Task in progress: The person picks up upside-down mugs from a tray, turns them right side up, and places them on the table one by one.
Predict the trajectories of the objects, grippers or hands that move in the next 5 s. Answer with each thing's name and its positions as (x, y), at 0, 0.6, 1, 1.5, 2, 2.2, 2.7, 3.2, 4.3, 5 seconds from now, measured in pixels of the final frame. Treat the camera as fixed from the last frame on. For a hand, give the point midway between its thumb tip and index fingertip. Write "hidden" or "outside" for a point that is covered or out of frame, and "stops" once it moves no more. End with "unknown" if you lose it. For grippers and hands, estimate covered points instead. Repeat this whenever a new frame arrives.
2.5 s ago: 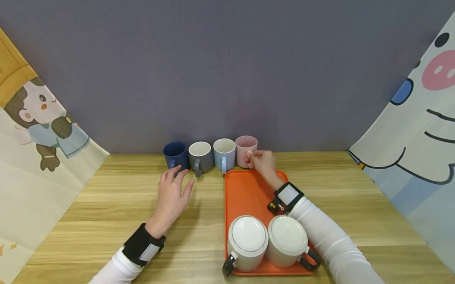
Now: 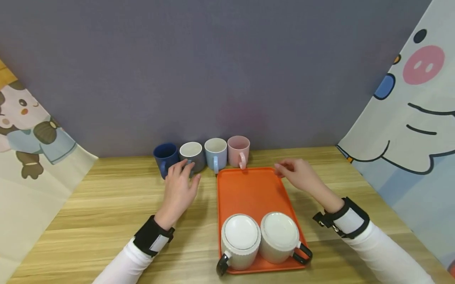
white ribbed mug with black handle: (279, 237) (279, 237) (279, 237) (279, 237) (279, 237) (279, 237) (279, 237) (279, 235) (275, 228) (274, 207)
left hand: (198, 170) (206, 168) (210, 168) (216, 168) (222, 169) (224, 169) (228, 169) (228, 170) (226, 170) (223, 166)
right hand: (277, 168) (285, 186) (289, 200) (297, 218) (304, 238) (307, 246) (306, 252) (304, 252) (301, 239) (298, 221)

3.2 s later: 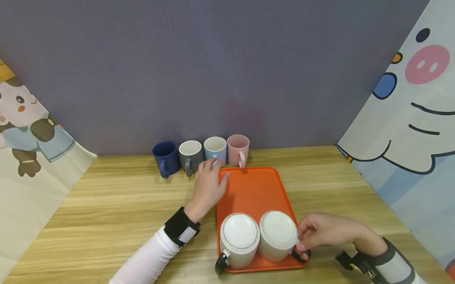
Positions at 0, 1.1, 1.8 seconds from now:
white ribbed mug with black handle: (278, 235) (274, 228) (273, 206)
right hand: (303, 252) (300, 239) (297, 221)

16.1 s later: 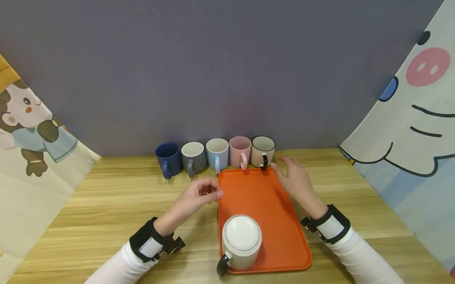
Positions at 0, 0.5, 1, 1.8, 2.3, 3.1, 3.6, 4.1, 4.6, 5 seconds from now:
white ribbed mug with black handle: (242, 241) (242, 241) (242, 241) (242, 242) (242, 240) (240, 233) (237, 212) (231, 194) (228, 176) (227, 164)
left hand: (224, 196) (223, 231) (222, 261) (225, 269) (224, 265) (226, 253) (225, 230) (221, 209) (220, 191) (221, 179)
right hand: (278, 162) (270, 160) (263, 161) (254, 167) (256, 166) (259, 165) (261, 162) (258, 162) (256, 162) (253, 163)

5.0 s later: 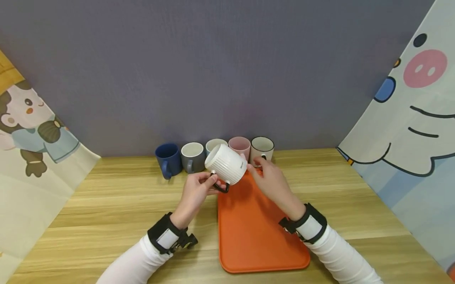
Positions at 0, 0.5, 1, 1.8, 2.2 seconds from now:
white ribbed mug with black handle: (226, 164) (228, 156) (229, 147) (237, 139) (237, 138)
left hand: (221, 178) (223, 170) (225, 161) (234, 153) (234, 153)
right hand: (252, 163) (247, 166) (242, 168) (240, 165) (240, 158)

